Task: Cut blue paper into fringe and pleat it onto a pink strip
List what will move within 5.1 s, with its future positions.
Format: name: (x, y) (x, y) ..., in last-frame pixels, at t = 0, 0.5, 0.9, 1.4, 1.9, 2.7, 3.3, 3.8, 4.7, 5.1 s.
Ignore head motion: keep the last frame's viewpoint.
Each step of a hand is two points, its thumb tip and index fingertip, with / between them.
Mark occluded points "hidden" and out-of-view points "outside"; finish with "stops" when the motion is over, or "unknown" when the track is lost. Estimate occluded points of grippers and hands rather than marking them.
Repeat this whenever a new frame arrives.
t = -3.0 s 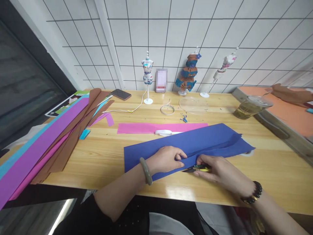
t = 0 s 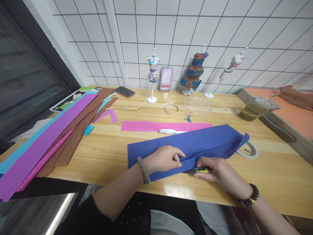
yellow and black thread snips: (199, 170) (194, 170) (195, 171) (194, 171) (192, 172) (192, 171) (191, 170) (188, 170) stops
left hand: (182, 166)/(186, 159) (182, 167)/(186, 159) (182, 166)/(186, 159) (172, 169)/(178, 161) (172, 168)/(178, 160) stops
right hand: (194, 173)/(201, 172) (191, 173)/(196, 170) (192, 174)/(197, 172) (190, 176)/(195, 173) (189, 176)/(194, 172) (188, 175)/(194, 172) (187, 174)/(194, 171) (184, 174)/(189, 171) stops

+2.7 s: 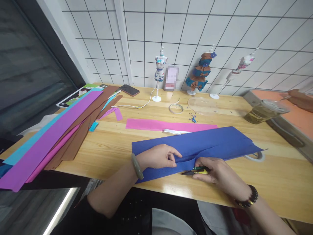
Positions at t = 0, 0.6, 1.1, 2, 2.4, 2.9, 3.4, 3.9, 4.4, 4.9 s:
yellow and black thread snips: (197, 171) (195, 170) (192, 170) (191, 171) (191, 170) (188, 171) (189, 171) (187, 172) stops
left hand: (177, 167)/(182, 158) (177, 167)/(182, 159) (176, 166)/(182, 159) (176, 165)/(182, 159) (176, 165)/(182, 158) (176, 164)/(182, 158) (172, 167)/(177, 157) (168, 170)/(176, 159) stops
right hand: (193, 175)/(199, 172) (192, 174)/(198, 171) (188, 174)/(194, 171) (187, 175)/(193, 172) (188, 175)/(194, 171) (184, 175)/(189, 171) (185, 176)/(190, 172) (182, 178)/(188, 172) stops

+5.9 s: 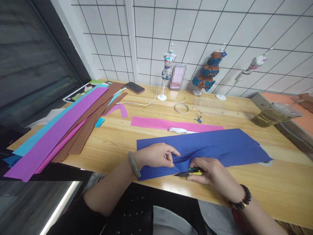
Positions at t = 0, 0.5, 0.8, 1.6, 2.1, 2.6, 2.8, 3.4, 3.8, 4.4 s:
yellow and black thread snips: (192, 172) (192, 172) (192, 172) (191, 174) (186, 173) (183, 174) stops
left hand: (175, 168)/(181, 158) (174, 169)/(181, 159) (174, 169)/(181, 158) (175, 169)/(181, 158) (174, 169)/(181, 158) (174, 172)/(181, 158) (171, 173)/(179, 160) (172, 173)/(180, 161) stops
right hand: (188, 177)/(193, 172) (188, 178)/(193, 173) (188, 178)/(194, 174) (188, 180)/(193, 173) (183, 179)/(188, 172) (179, 181)/(185, 174) (180, 182)/(184, 174) (179, 182)/(183, 174) (179, 183)/(184, 175) (180, 182)/(185, 176)

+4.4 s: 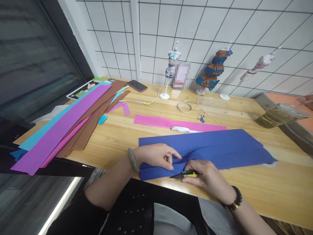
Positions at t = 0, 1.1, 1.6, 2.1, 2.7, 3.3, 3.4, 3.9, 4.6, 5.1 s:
yellow and black thread snips: (186, 174) (186, 175) (187, 174) (180, 174) (178, 174) stops
left hand: (176, 172)/(183, 161) (165, 170)/(176, 158) (164, 170)/(175, 159) (166, 170)/(176, 159) (166, 172)/(176, 159) (164, 174)/(176, 161) stops
right hand: (182, 180)/(187, 175) (182, 179)/(187, 176) (183, 180)/(189, 175) (176, 180)/(182, 174) (173, 181)/(179, 173) stops

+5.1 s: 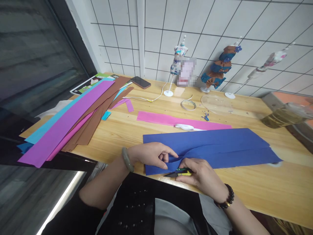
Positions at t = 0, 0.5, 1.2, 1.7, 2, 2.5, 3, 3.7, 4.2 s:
yellow and black thread snips: (180, 172) (179, 173) (179, 173) (177, 173) (177, 173) (176, 173) (175, 173) (173, 174) (171, 175)
left hand: (167, 170)/(179, 159) (168, 171)/(178, 159) (159, 167)/(171, 159) stops
right hand: (176, 179)/(182, 172) (175, 179)/(181, 173) (174, 179)/(180, 173) (173, 178)/(179, 172) (174, 178)/(180, 173) (172, 179)/(179, 173) (172, 178)/(178, 172) (169, 179)/(176, 174) (167, 181)/(174, 175)

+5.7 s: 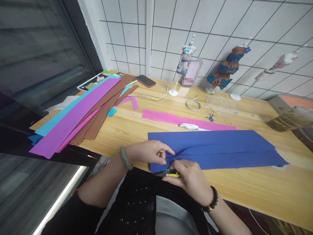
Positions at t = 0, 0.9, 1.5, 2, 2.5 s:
yellow and black thread snips: (169, 173) (166, 174) (166, 175) (237, 167) hidden
left hand: (166, 164)/(175, 157) (165, 164)/(175, 157) (165, 164)/(175, 157) (166, 163)/(173, 158) (167, 163)/(166, 170)
right hand: (164, 179)/(172, 174) (161, 180)/(169, 175) (160, 181)/(169, 177) (233, 170)/(236, 165) unknown

